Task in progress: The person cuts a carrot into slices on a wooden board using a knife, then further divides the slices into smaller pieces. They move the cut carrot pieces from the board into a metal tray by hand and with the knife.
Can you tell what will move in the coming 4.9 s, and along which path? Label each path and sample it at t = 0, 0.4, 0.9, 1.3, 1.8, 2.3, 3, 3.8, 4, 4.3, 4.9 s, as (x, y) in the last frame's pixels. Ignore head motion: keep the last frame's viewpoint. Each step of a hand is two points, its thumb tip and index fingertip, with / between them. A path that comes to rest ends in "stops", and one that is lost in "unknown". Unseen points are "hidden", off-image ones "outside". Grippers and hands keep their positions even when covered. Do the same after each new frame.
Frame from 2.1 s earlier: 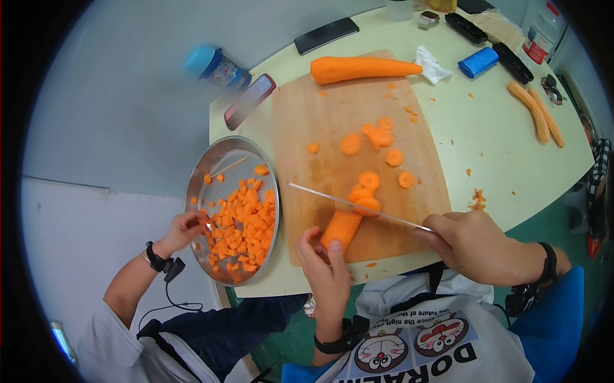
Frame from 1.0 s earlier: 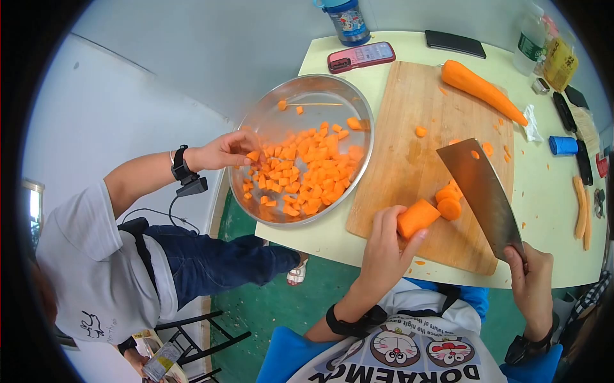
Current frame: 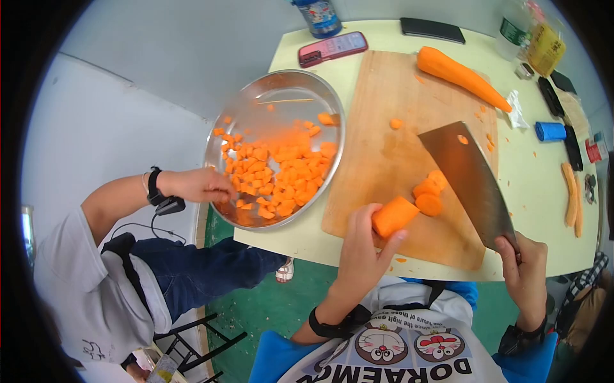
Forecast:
steel cleaver: (468, 180) (461, 179) (457, 191) (408, 228) (407, 227) (406, 229) (405, 228) (405, 230) (405, 233) (402, 235) (388, 217)
thick carrot stub: (394, 216) (394, 216) (391, 221) (391, 218) (394, 217) (394, 217) (394, 218) (394, 221) (396, 221) (399, 221) (382, 235)
left hand: (401, 232)/(379, 206) (399, 229)/(381, 204) (398, 233)/(380, 208) (389, 230)/(375, 213) (392, 228)/(377, 213) (392, 228)/(378, 214) (394, 229)/(377, 211) (390, 234)/(374, 216) (390, 238)/(379, 218) (392, 243)/(381, 221) (396, 234)/(381, 211)
right hand: (499, 240)/(503, 246) (498, 243)/(499, 243) (495, 247)/(498, 244) (464, 275)/(473, 268) (462, 274)/(469, 265) (462, 276)/(470, 265) (461, 279)/(471, 267) (464, 279)/(473, 269) (466, 279)/(473, 267) (469, 274)/(473, 265) (454, 259)/(457, 252)

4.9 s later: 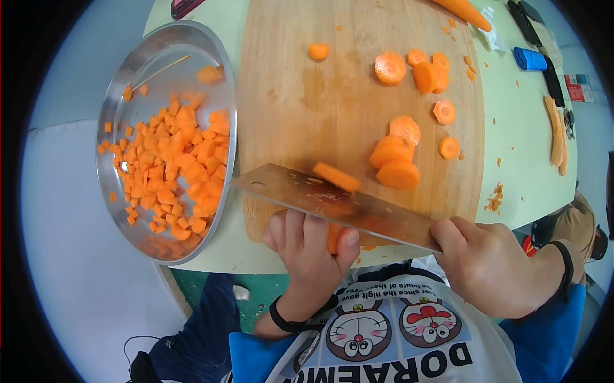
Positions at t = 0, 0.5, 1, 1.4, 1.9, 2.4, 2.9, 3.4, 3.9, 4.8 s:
steel cleaver: (338, 205) (374, 195) (382, 227) (377, 234) (363, 234) (357, 238) (355, 240) (358, 234) (352, 226) (352, 229)
thick carrot stub: (336, 235) (343, 218) (338, 222) (340, 222) (340, 212) (345, 202) (348, 203) (353, 200) (353, 201) (340, 219)
left hand: (355, 227)/(324, 198) (363, 227)/(318, 198) (354, 227)/(317, 205) (342, 230)/(303, 205) (341, 225)/(301, 207) (335, 222)/(314, 203) (349, 228)/(310, 200) (348, 232)/(330, 208) (344, 230)/(320, 201) (340, 223)/(314, 200)
right hand: (447, 253)/(453, 248) (455, 257)/(468, 252) (462, 278)/(475, 272) (460, 284)/(474, 274) (453, 285)/(464, 275) (452, 290)/(466, 275) (460, 294)/(457, 273) (458, 291)/(455, 266) (454, 281)/(450, 259) (430, 275)/(444, 265)

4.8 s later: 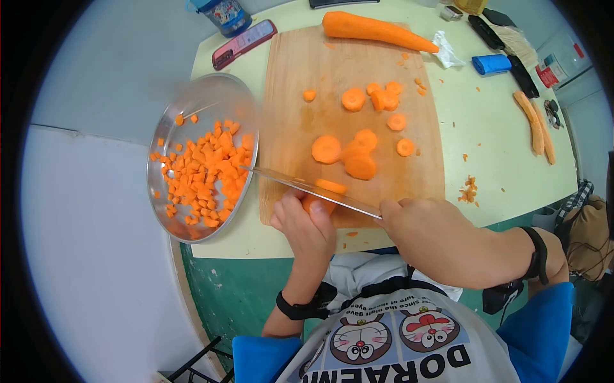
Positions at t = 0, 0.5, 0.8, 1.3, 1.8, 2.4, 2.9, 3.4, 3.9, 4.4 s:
steel cleaver: (319, 191) (315, 190) (295, 182) (320, 174) (329, 172) (342, 194) (336, 209) stops
thick carrot stub: (321, 200) (321, 199) (316, 205) (322, 203) (319, 201) (327, 201) (332, 195) stops
left hand: (320, 201)/(304, 188) (320, 202)/(304, 188) (322, 201)/(305, 188) (320, 207)/(302, 197) (329, 216)/(298, 196) (343, 216)/(308, 195) (339, 219)/(304, 206) (336, 223)/(308, 205) (336, 221)/(311, 206) (335, 221)/(313, 205)
right hand: (386, 232)/(399, 226) (386, 231)/(402, 226) (378, 229)/(369, 215) (378, 210)/(397, 212) (397, 218)/(417, 218) (411, 235)/(423, 229) (418, 245)/(416, 227) (421, 248)/(417, 225) stops

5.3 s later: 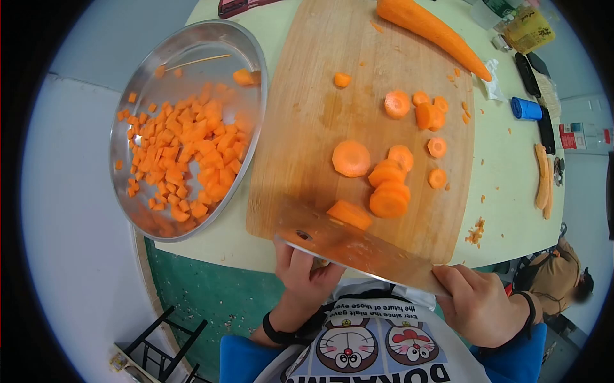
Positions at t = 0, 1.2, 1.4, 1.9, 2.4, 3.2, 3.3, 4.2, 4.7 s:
steel cleaver: (357, 245) (337, 220) (337, 221) (346, 227) (331, 210) (426, 181) (430, 181) (359, 254) (364, 254)
thick carrot stub: (348, 216) (340, 234) (340, 233) (341, 230) (340, 229) (350, 225) (353, 225) (355, 218) (355, 218)
left hand: (342, 250)/(326, 230) (352, 239)/(328, 224) (350, 238)/(328, 223) (343, 234)/(325, 226) (344, 235)/(328, 224) (356, 236)/(333, 218) (360, 238)/(335, 217) (304, 285)/(301, 149) (315, 238)/(334, 188)
right hand: (439, 295)/(442, 280) (430, 282)/(429, 271) (411, 275)/(425, 267) (425, 283)/(424, 271) (396, 264)/(408, 255) (471, 249)/(468, 247) (473, 254)/(469, 254) (427, 305)/(440, 298) (430, 304)/(443, 300)

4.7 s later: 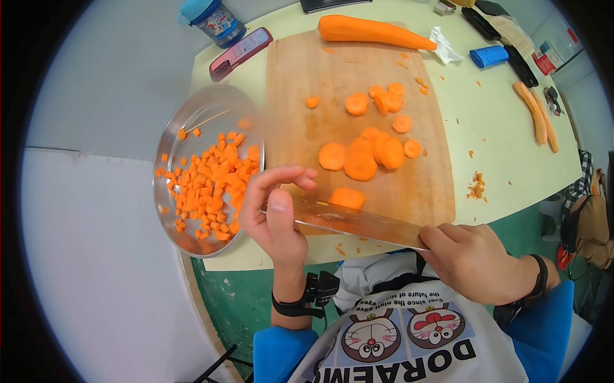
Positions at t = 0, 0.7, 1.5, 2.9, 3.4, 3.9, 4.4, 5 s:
steel cleaver: (350, 220) (351, 220) (351, 216) (343, 219) (328, 209) (320, 198) stops
thick carrot stub: (346, 200) (346, 200) (346, 200) (347, 200) (344, 199) (340, 211) stops
left hand: (277, 190)/(294, 168) (279, 185)/(302, 202) (278, 175)/(301, 200) (345, 228)/(340, 216) (346, 221)/(336, 207) (345, 213)/(330, 202) (336, 213)/(330, 205) (345, 217)/(332, 203)
right hand: (426, 255)/(437, 248) (446, 254)/(440, 241) (446, 245)/(440, 232) (434, 245)/(433, 235) (419, 235)/(412, 222) (388, 229)/(409, 219) (419, 230)/(411, 217) (414, 240)/(408, 225)

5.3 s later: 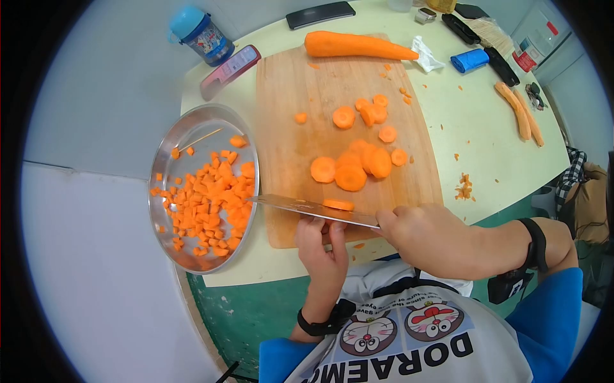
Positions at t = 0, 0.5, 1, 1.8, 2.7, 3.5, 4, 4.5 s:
steel cleaver: (319, 210) (319, 212) (315, 212) (333, 171) (362, 179) (377, 195) (358, 225) (349, 233)
thick carrot stub: (334, 221) (334, 222) (335, 221) (337, 219) (320, 214) (333, 217) (327, 220) (327, 220)
left hand: (332, 222)/(326, 213) (334, 221)/(328, 213) (339, 224)/(331, 217) (345, 231)/(323, 205) (326, 219)/(309, 202) (349, 229)/(311, 196) (233, 283)/(202, 227) (247, 258)/(274, 214)
right hand: (395, 239)/(398, 229) (390, 237)/(398, 228) (394, 241)/(386, 231) (402, 200)/(417, 202) (432, 214)/(451, 217) (444, 225)/(462, 227) (430, 243)/(439, 237) (420, 248)/(414, 240)

